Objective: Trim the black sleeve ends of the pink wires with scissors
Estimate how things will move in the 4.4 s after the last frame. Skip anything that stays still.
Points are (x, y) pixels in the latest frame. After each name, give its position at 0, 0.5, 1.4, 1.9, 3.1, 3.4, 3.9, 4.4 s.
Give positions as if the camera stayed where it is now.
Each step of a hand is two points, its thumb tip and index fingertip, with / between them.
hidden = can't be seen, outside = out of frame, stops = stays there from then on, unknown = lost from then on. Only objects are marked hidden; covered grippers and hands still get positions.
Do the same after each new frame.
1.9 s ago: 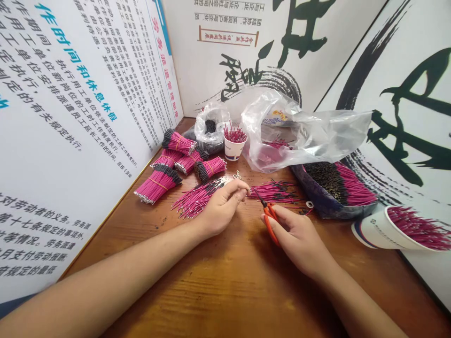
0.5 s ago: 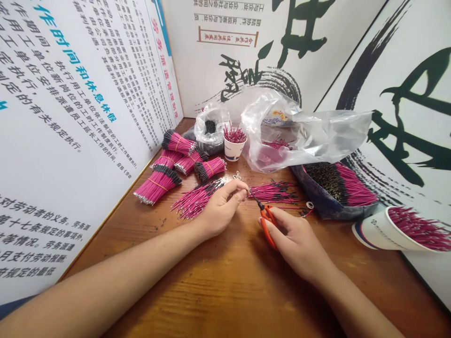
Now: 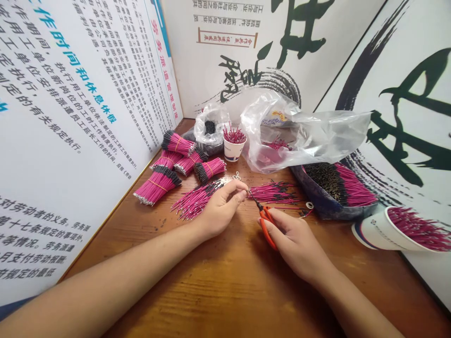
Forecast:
orange-handled scissors: (265, 219) (266, 219) (265, 218) (265, 219) (276, 217) (280, 216) (276, 216) (275, 216)
pink wire with black sleeve: (249, 195) (249, 194) (249, 194) (249, 195) (257, 202) (265, 218) stops
left hand: (248, 192)/(249, 197) (248, 192)/(248, 197) (250, 194)/(248, 197) (250, 193)/(248, 196) (253, 204)/(256, 210) (264, 221)/(271, 228) (261, 215)/(267, 221) (262, 215)/(266, 221)
right hand: (261, 220)/(269, 236) (260, 220)/(268, 235) (260, 219)/(268, 233) (260, 221)/(269, 234) (264, 216)/(267, 224) (261, 219)/(266, 218) (261, 219)/(261, 220) (263, 218)/(261, 218)

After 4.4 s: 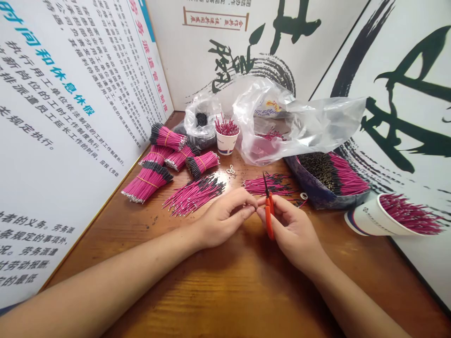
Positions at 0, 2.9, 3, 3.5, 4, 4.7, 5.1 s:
orange-handled scissors: (269, 208) (272, 206) (272, 206) (272, 206) (272, 206) (270, 203) (281, 200)
left hand: (256, 208)/(260, 214) (248, 216)/(254, 208) (247, 216)/(252, 209) (246, 216)/(248, 208) (257, 196)/(255, 193) (255, 180)/(256, 184) (238, 188)/(244, 185)

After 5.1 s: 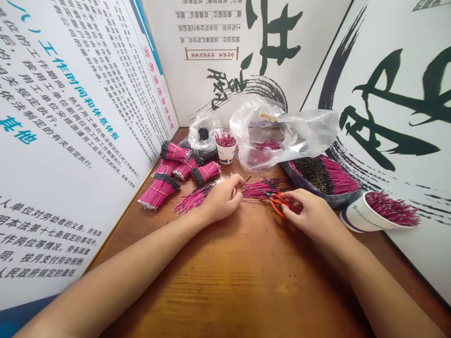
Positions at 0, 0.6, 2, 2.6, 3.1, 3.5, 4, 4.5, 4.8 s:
orange-handled scissors: (278, 202) (280, 204) (270, 214) stops
pink wire with black sleeve: (242, 184) (256, 199) (249, 190) stops
left hand: (237, 192)/(243, 190) (247, 197)/(248, 201) (246, 190)/(249, 194) stops
right hand: (283, 205)/(278, 200) (267, 205)/(269, 209) (265, 215)/(271, 221) (265, 216)/(269, 221) (265, 215)/(272, 222) (263, 215)/(271, 224) stops

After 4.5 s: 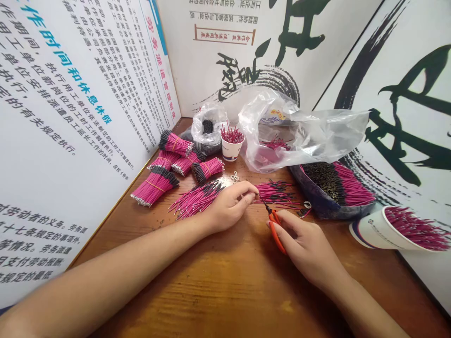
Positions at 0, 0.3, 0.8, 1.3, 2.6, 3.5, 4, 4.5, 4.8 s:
orange-handled scissors: (274, 223) (275, 224) (273, 225) (273, 225) (274, 225) (280, 221) (280, 219) stops
left hand: (254, 195)/(257, 200) (254, 194)/(257, 199) (255, 195)/(257, 200) (255, 195)/(257, 199) (255, 195)/(257, 201) (236, 188)/(238, 186) (242, 200)/(241, 194) (245, 203)/(246, 205) (244, 203)/(245, 205)
right hand: (270, 224)/(278, 236) (271, 223)/(277, 235) (268, 224)/(276, 237) (268, 225)/(277, 239) (270, 224)/(278, 238) (275, 219)/(277, 229) (274, 216)/(275, 225) (276, 215)/(276, 225) (273, 217)/(274, 220)

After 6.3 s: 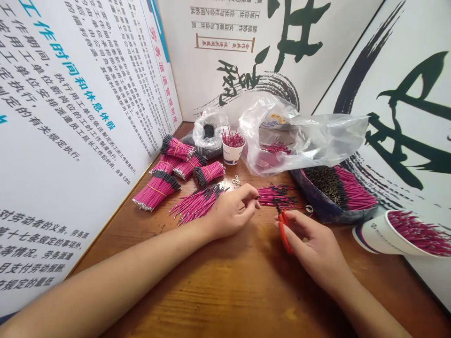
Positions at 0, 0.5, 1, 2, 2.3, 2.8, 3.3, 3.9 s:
orange-handled scissors: (283, 224) (280, 226) (279, 225) (276, 227) stops
right hand: (278, 225)/(274, 228) (276, 227)/(277, 226) (275, 225)/(275, 225) (273, 228)/(270, 230) (271, 230)/(270, 233) (271, 229)/(269, 233) (272, 227)/(271, 233) (270, 230)/(272, 237)

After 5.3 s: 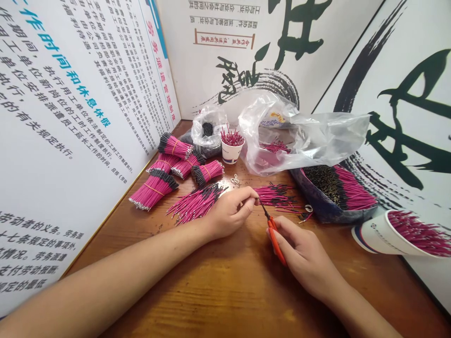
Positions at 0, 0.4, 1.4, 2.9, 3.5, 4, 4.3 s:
orange-handled scissors: (273, 233) (275, 232) (274, 231) (281, 225) (291, 214) stops
left hand: (254, 200)/(257, 208) (254, 200)/(256, 207) (255, 199)/(256, 203) (256, 207)/(259, 207) (246, 211)/(246, 211) (251, 214)/(251, 210) (249, 208)/(246, 210)
right hand: (268, 230)/(274, 245) (269, 229)/(272, 241) (270, 229)/(271, 240) (276, 224)/(276, 233) (288, 210)/(284, 215) (287, 213)/(283, 211) (286, 215)/(282, 214)

